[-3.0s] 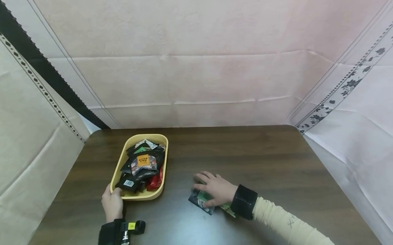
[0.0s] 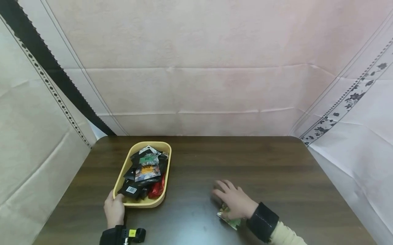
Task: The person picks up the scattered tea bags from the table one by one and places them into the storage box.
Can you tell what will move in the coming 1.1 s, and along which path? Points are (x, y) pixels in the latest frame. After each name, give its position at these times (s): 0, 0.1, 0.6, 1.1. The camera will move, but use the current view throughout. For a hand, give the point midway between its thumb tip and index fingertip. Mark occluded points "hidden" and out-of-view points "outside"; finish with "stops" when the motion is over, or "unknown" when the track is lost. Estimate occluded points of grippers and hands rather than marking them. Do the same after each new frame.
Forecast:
light green tea bag: (230, 218) (230, 218) (219, 212) (213, 199)
right hand: (214, 204) (218, 211) (221, 212) (216, 201)

